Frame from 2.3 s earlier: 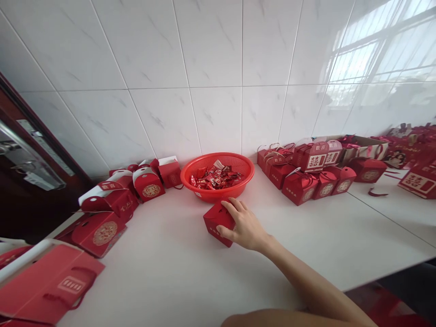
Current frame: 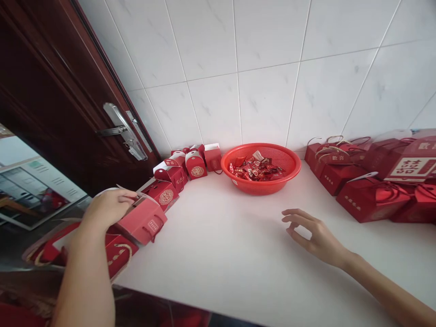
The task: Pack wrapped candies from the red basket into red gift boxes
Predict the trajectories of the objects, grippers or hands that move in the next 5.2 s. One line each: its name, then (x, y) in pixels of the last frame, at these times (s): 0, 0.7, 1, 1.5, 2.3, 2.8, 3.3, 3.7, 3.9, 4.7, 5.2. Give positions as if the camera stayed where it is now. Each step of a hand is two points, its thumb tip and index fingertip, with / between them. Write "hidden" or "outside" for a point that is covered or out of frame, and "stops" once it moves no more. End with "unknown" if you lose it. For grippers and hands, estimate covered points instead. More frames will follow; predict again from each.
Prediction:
pinkish-red double-happiness gift box with cord handles: (140, 221) (185, 217) (212, 214) (249, 216) (251, 211) stops
handful of red wrapped candies: hidden hidden hidden hidden hidden hidden hidden hidden (274, 169) (273, 162) (266, 158)
right hand: (290, 228)/(283, 226) (286, 229)/(279, 232) (271, 222)/(262, 219) (261, 203)/(263, 208) (275, 158)/(274, 163) (268, 156)/(267, 157) (270, 157)/(269, 157) (269, 157)/(269, 157) (270, 156)/(270, 157) (277, 153)/(275, 152) (269, 155)/(269, 150)

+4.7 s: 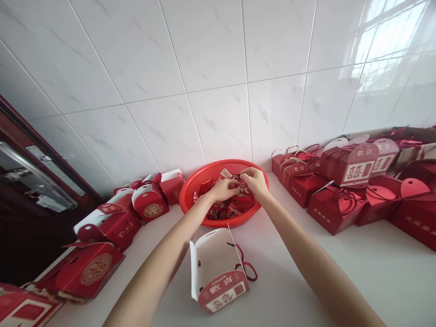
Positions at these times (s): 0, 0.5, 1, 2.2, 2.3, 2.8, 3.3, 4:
handful of red wrapped candies: (241, 186) (233, 184) (236, 182) (245, 174) (245, 174) (245, 175) (244, 176) (242, 178)
left hand: (238, 192)/(243, 191) (231, 181)/(235, 178) (233, 180)/(236, 171) (240, 203)/(239, 199) (239, 205)/(239, 199) (230, 189)/(233, 190) (229, 209)/(238, 204) (242, 186)/(236, 185)
right hand: (243, 177)/(241, 176) (234, 181)/(235, 175) (237, 180)/(236, 173) (243, 171)/(248, 170) (242, 171)/(248, 170) (241, 171)/(245, 169) (241, 173)/(243, 170) (239, 173)/(241, 171)

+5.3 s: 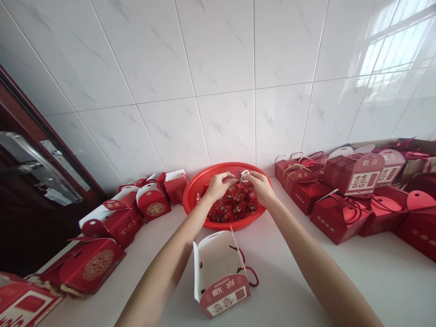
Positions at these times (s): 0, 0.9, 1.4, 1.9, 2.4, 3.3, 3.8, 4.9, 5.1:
left hand: (238, 177)/(237, 180) (231, 202)/(230, 204) (231, 208)/(236, 203) (234, 189)/(236, 176) (232, 182)/(236, 174) (233, 182)/(237, 180) (237, 197)/(234, 197) unknown

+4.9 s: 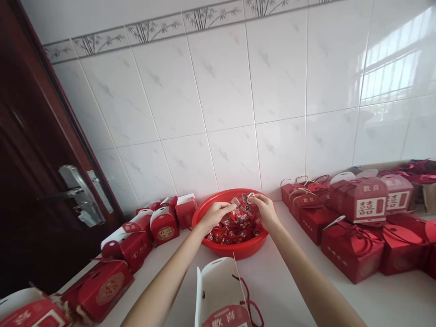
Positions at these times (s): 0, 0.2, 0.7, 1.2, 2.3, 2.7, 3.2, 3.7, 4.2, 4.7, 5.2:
pinkish-red double-happiness gift box with cord handles: (223, 298) (223, 298) (223, 298) (215, 319) (218, 300) (219, 301) (220, 298) (215, 310) (217, 293) (225, 302) (225, 303)
handful of red wrapped candies: (251, 203) (247, 202) (224, 223) (213, 275) (205, 246) (205, 255) (217, 254) hidden hidden hidden hidden
right hand: (249, 197)/(251, 199) (245, 195)/(248, 197) (217, 223)/(220, 221) (207, 277)/(207, 278) (203, 251)/(206, 255) (206, 260)/(198, 258) (211, 263)/(202, 259) (212, 292)/(212, 314) unknown

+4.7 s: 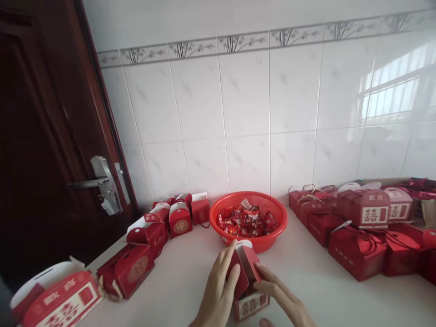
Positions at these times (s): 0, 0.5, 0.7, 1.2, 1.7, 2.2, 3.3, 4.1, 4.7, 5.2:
pinkish-red double-happiness gift box with cord handles: (248, 282) (249, 282) (252, 290) (259, 297) (261, 297) (255, 285) (257, 284) (256, 280) (251, 282) (252, 282)
left hand: (235, 266)/(234, 242) (245, 268)/(237, 244) (242, 262)/(244, 257) (248, 270)/(253, 255) (255, 279)/(258, 262) (245, 268)/(238, 250) (214, 249)/(214, 239) (249, 274)/(241, 244) (245, 270)/(238, 246) (247, 273)/(238, 247)
right hand: (262, 323)/(252, 290) (267, 311)/(260, 286) (271, 291)/(263, 273) (272, 284)/(262, 267) (273, 277)/(264, 264) (277, 277)/(277, 276) (299, 251)/(294, 255) (292, 263)/(281, 247) (262, 258)/(259, 253) (263, 270)/(258, 272)

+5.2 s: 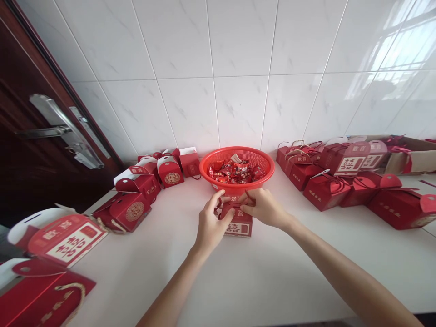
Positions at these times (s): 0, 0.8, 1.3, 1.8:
left hand: (232, 209)/(226, 192) (227, 213)/(216, 179) (230, 214)/(218, 179) (231, 208)/(222, 188)
right hand: (246, 207)/(242, 208) (228, 194)/(239, 201) (226, 197)/(238, 200) (235, 197)/(243, 195)

